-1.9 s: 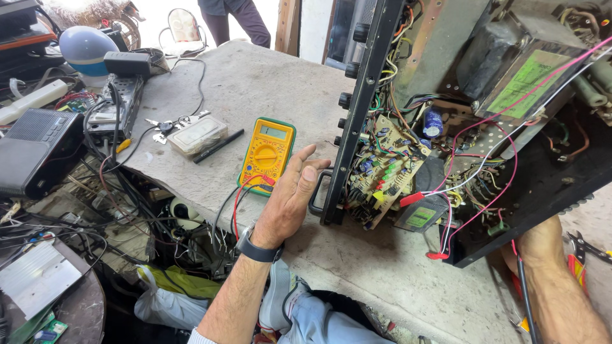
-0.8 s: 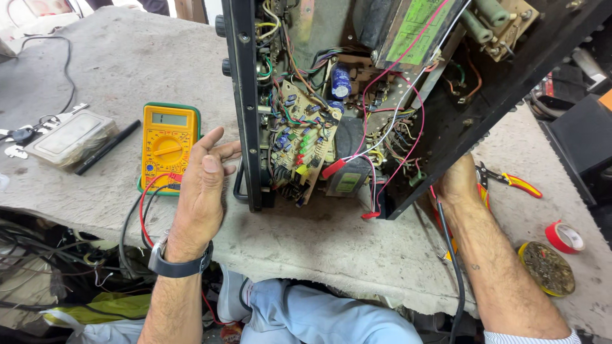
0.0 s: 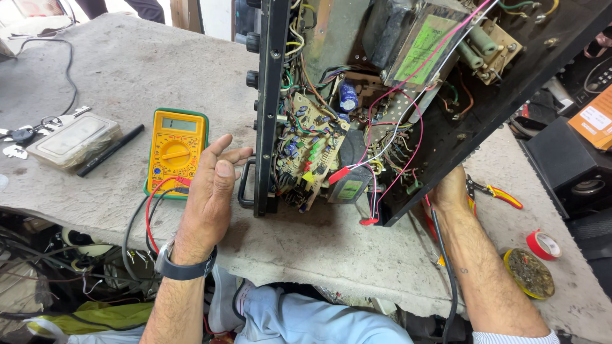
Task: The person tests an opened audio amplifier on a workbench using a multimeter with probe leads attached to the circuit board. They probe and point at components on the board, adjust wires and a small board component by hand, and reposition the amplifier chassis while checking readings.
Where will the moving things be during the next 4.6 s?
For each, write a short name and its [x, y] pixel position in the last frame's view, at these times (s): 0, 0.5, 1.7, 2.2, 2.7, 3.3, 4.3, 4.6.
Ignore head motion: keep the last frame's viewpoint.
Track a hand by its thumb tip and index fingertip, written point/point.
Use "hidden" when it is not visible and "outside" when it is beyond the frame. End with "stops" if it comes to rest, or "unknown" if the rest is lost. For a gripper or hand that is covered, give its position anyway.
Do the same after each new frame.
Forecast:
left hand: [224, 165]/[229, 137] [224, 163]/[231, 137] [222, 166]/[216, 138] [219, 167]/[210, 139] [221, 168]/[213, 140] [225, 167]/[214, 140] [232, 175]/[213, 147] [233, 193]/[219, 161]
right hand: [440, 145]/[429, 140] [440, 145]/[426, 137] [423, 141]/[410, 140] [414, 145]/[402, 143] [417, 146]/[405, 146] [421, 142]/[406, 143] [419, 146]/[405, 144] [430, 140]/[404, 140]

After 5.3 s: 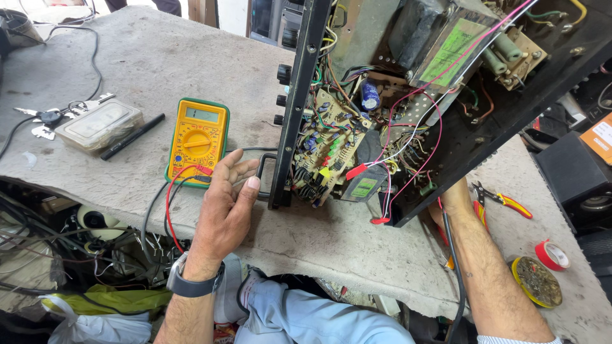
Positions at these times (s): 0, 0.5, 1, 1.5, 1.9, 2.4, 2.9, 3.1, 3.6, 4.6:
small beige circuit board with LEDs: [332, 144] [332, 144] [332, 144] [332, 144] [332, 144] [332, 144] [332, 144] [332, 144] [332, 144] [343, 136]
left hand: [253, 181]/[240, 152] [255, 182]/[241, 152] [261, 182]/[247, 151] [258, 177]/[242, 146] [261, 179]/[247, 147] [264, 192]/[243, 173] [337, 219]/[300, 179] [340, 216]/[293, 171] [335, 215]/[296, 170] [330, 197]/[303, 171]
right hand: [438, 145]/[421, 145] [444, 145]/[423, 144] [445, 143]/[423, 138] [447, 139]/[422, 137] [451, 143]/[423, 141] [441, 141]/[421, 138] [447, 133]/[429, 126] [449, 136]/[432, 130] [441, 146]/[430, 143] [442, 149]/[432, 144]

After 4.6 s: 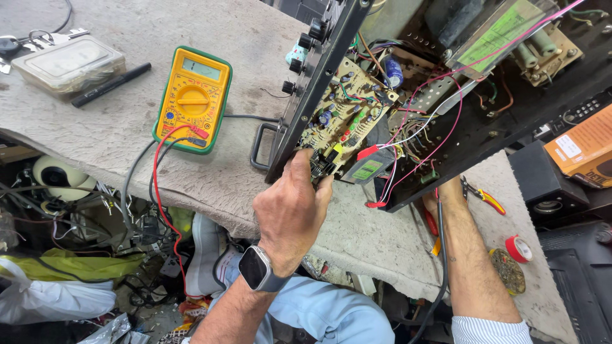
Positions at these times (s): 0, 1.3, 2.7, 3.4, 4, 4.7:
small beige circuit board with LEDs: [351, 118] [344, 120] [339, 121] stops
left hand: [330, 180]/[307, 149] [328, 182]/[308, 184] [321, 183]/[313, 178] [319, 184]/[313, 179] [318, 185]/[312, 182] [325, 191]/[316, 177]
right hand: [435, 144]/[424, 138] [430, 149]/[422, 145] [421, 127]/[412, 120] [422, 115]/[413, 108] [425, 110]/[413, 101] [433, 146]/[424, 138]

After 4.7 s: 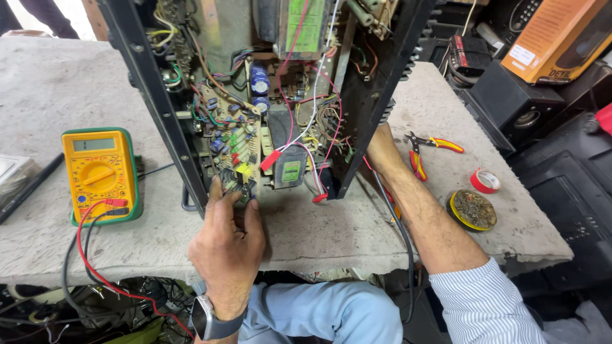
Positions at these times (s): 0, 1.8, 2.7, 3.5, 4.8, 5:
small beige circuit board with LEDs: [232, 137] [238, 132] [238, 132] [238, 132] [235, 121] [238, 121]
left hand: [252, 202]/[237, 193] [171, 303]/[112, 299] unknown
right hand: [358, 114]/[351, 110] [508, 293]/[490, 157] [413, 171]/[393, 70] [435, 67]/[440, 61] [385, 102]/[384, 100] [385, 104]/[386, 96]

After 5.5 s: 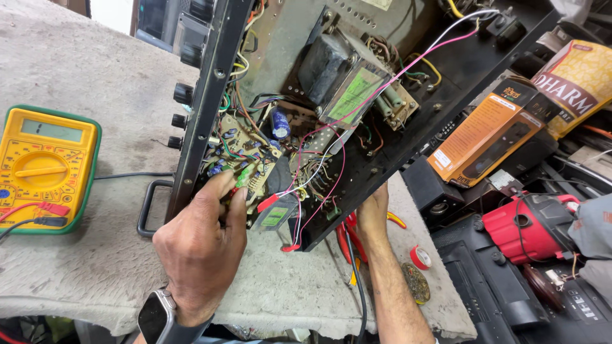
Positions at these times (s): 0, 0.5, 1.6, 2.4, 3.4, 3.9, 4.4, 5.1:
left hand: [243, 192]/[227, 172] [241, 192]/[226, 178] [262, 184]/[249, 164] [254, 206]/[251, 198] [227, 191]/[235, 162] [241, 192]/[248, 165] [236, 189]/[245, 167] [237, 183]/[244, 165]

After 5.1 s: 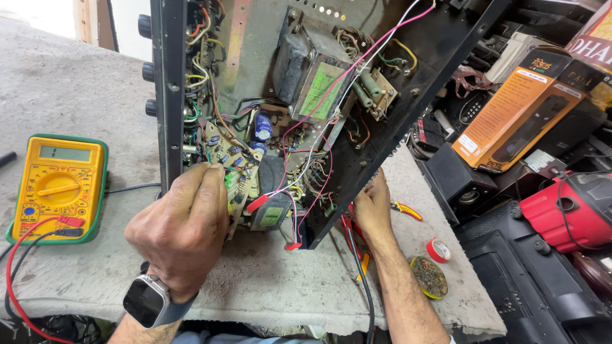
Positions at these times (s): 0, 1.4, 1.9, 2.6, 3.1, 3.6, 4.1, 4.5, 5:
left hand: [217, 185]/[220, 167] [217, 181]/[219, 171] [239, 187]/[238, 180] [346, 190]/[339, 153] [353, 186]/[343, 159] [352, 191]/[356, 176] [346, 187]/[351, 167] [362, 193]/[363, 178] [342, 187]/[342, 162]
right hand: [349, 179]/[357, 159] [351, 183]/[356, 161] [350, 183]/[349, 170] [352, 196]/[354, 177] [357, 199]/[360, 177] [360, 194]/[361, 179] [356, 191]/[359, 174] [359, 191]/[367, 170] [358, 186]/[363, 166]

